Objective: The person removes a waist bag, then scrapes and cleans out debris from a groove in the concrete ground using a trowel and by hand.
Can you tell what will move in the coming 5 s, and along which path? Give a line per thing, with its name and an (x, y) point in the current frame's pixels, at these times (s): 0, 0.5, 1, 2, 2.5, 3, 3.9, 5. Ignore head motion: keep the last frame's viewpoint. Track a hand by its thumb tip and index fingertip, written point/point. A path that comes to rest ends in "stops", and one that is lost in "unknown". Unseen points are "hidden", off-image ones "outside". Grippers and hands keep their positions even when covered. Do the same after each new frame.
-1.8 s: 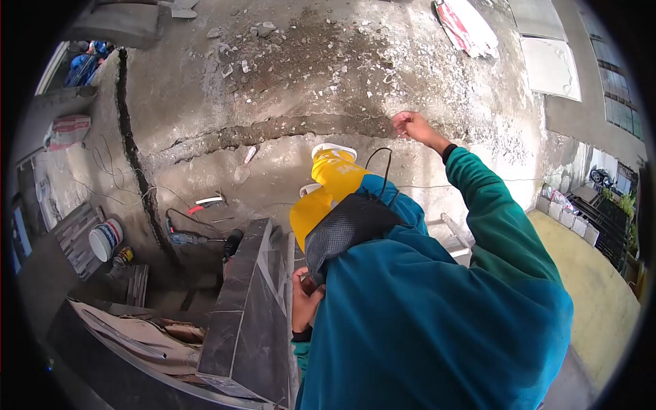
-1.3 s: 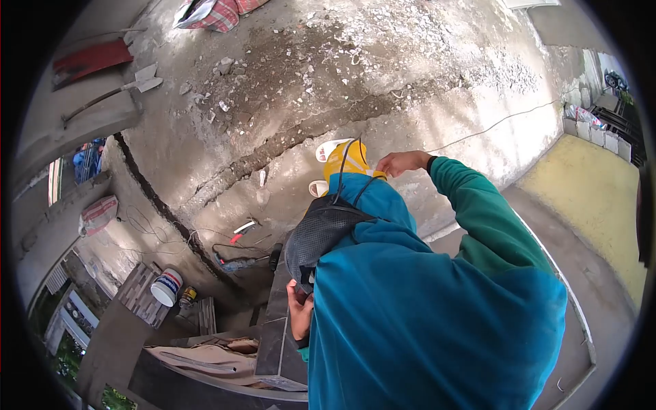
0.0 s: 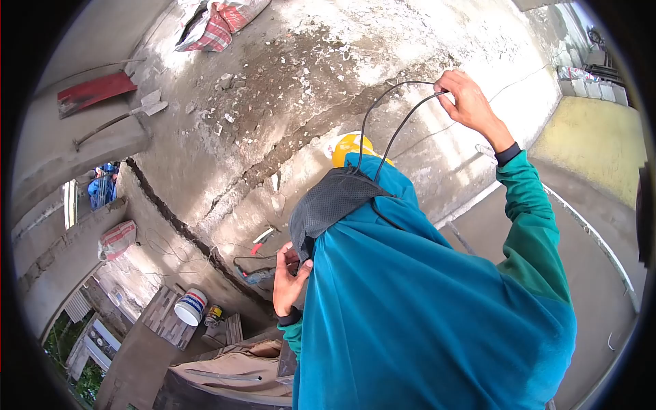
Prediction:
left hand: (311, 264)/(294, 246) (311, 257)/(291, 241) (310, 249)/(291, 234) (368, 202)/(370, 186) (397, 204)/(404, 192) (460, 242)/(463, 237) (337, 277)/(336, 269) (362, 353)/(357, 350)
right hand: (445, 95)/(443, 91) (452, 173)/(452, 174) (431, 180)/(431, 181) (396, 208)/(414, 203) (450, 207)/(459, 204) (439, 201)/(440, 197) (499, 259)/(506, 245) (450, 220)/(447, 221)

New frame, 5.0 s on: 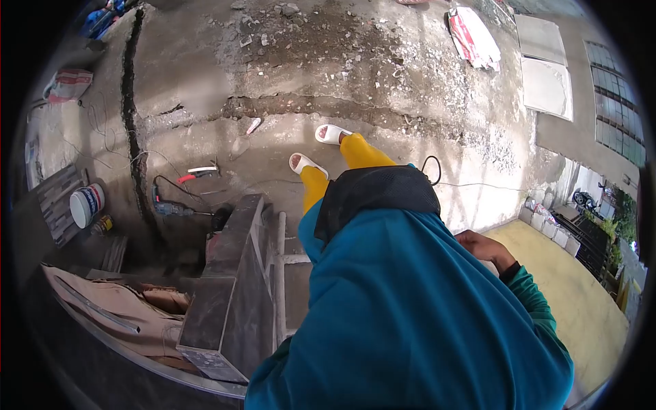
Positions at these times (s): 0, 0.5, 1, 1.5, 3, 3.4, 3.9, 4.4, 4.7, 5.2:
left hand: (267, 344)/(262, 339) (276, 285)/(272, 279) (428, 207)/(432, 206) (438, 219)/(440, 216) (318, 191)/(315, 192) (284, 128)/(280, 124) (250, 138)/(242, 129) (261, 151)/(258, 149) (303, 184)/(301, 183) (315, 181)/(309, 177)
right hand: (452, 251)/(444, 250) (448, 238)/(445, 241) (451, 249)/(450, 250) (455, 315)/(447, 311) (341, 146)/(343, 145) (312, 111)/(316, 110) (254, 129)/(247, 124) (266, 111)/(264, 107) (299, 131)/(302, 130) (315, 147)/(319, 142)

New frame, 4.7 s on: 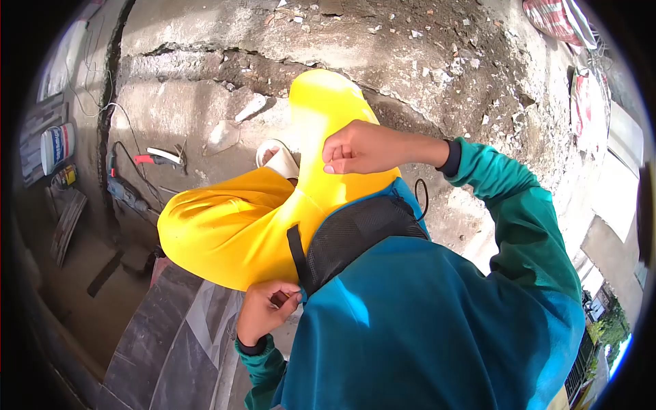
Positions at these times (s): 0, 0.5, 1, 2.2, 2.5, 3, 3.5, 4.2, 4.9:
metal trowel with white handle: (229, 130) (229, 130) (229, 130) (229, 130) (229, 130) (229, 130) (229, 130) (341, 75) (375, 107)
left hand: (297, 297)/(294, 292) (327, 294)/(317, 280) (364, 258)/(356, 245) (320, 325)/(322, 318) (314, 332)/(316, 324) (265, 335)/(268, 313) (248, 207)/(238, 185) (215, 182)/(210, 156) (205, 135)/(188, 124)
right hand: (331, 168)/(338, 165) (355, 224)/(367, 204) (419, 192)/(418, 207) (425, 229)/(421, 238) (429, 247)/(421, 255) (430, 259)/(424, 260) (254, 91)/(256, 80) (392, 91)/(400, 85) (395, 122)/(406, 122)

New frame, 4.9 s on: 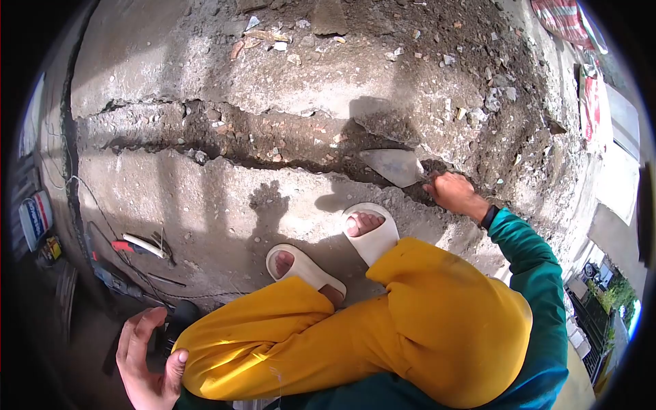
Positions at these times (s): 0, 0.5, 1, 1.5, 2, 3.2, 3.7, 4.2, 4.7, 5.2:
metal trowel with white handle: (400, 168) (414, 173) (397, 180) (437, 202) (460, 181) (457, 198) (461, 212) (450, 178) (409, 161) (382, 156)
left hand: (195, 353)/(157, 316) (206, 344)/(172, 312) (202, 333)/(171, 300) (203, 329)/(174, 290) (214, 338)/(185, 299) (211, 328)/(188, 294) (205, 327)/(194, 294) (216, 328)/(189, 290) (215, 330)/(186, 298) (216, 342)/(185, 310)
right hand: (425, 186)/(437, 180) (454, 194)/(461, 188) (425, 175)/(434, 187) (468, 199)/(473, 209) (483, 233)/(487, 219) (470, 243)/(471, 230) (477, 257)/(479, 245) (476, 222)/(479, 211) (439, 187)/(439, 182) (416, 177)/(417, 174)

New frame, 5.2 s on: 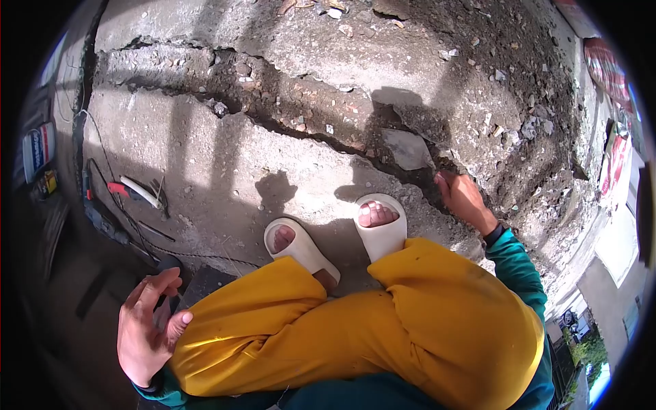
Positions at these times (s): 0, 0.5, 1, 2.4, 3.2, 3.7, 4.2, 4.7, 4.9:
metal trowel with white handle: (412, 152) (360, 129) (425, 116) (430, 168) (424, 158) (425, 158) (419, 184) (225, 81) (251, 91)
left hand: (202, 318)/(172, 274) (204, 329)/(172, 284) (195, 330)/(166, 284) (204, 337)/(171, 291) (202, 331)/(179, 288) (196, 338)/(165, 292) (198, 338)/(170, 293) (197, 355)/(166, 312) (193, 352)/(166, 315)
right hand: (441, 181)/(442, 179) (388, 147)/(391, 149) (473, 164)/(457, 164) (456, 221)/(458, 201) (440, 217)/(442, 196) (442, 221)/(448, 201) (442, 233)/(443, 209) (286, 98)/(285, 91) (296, 106)/(299, 104)

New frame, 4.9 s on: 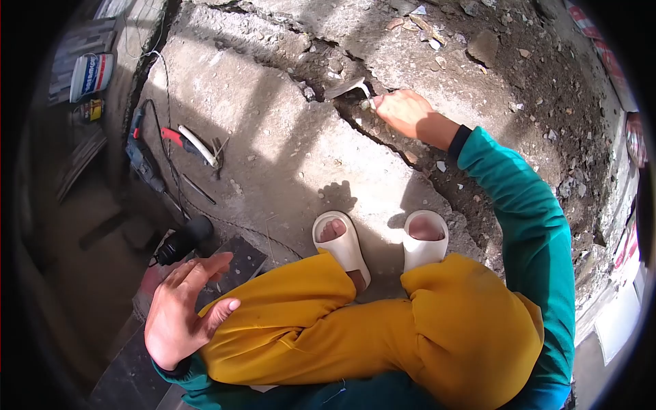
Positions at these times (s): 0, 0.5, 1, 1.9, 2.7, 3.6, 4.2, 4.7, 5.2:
metal trowel with white handle: (351, 87) (406, 115) (380, 97) (346, 72) (326, 61) (328, 10) (399, 108) (397, 114) (383, 108)
left hand: (243, 306)/(225, 260) (249, 222)/(242, 177) (256, 66)/(256, 58) (291, 37)/(284, 39) (309, 48)/(295, 42) outside (273, 52)/(269, 46) stops
right hand: (387, 114)/(389, 113) (443, 161)/(440, 144) (398, 132)/(404, 128) (353, 95)/(357, 103) (330, 79)/(333, 87) (373, 50)/(367, 56) (407, 145)/(415, 136) (409, 139)/(417, 144) (400, 123)/(409, 137)

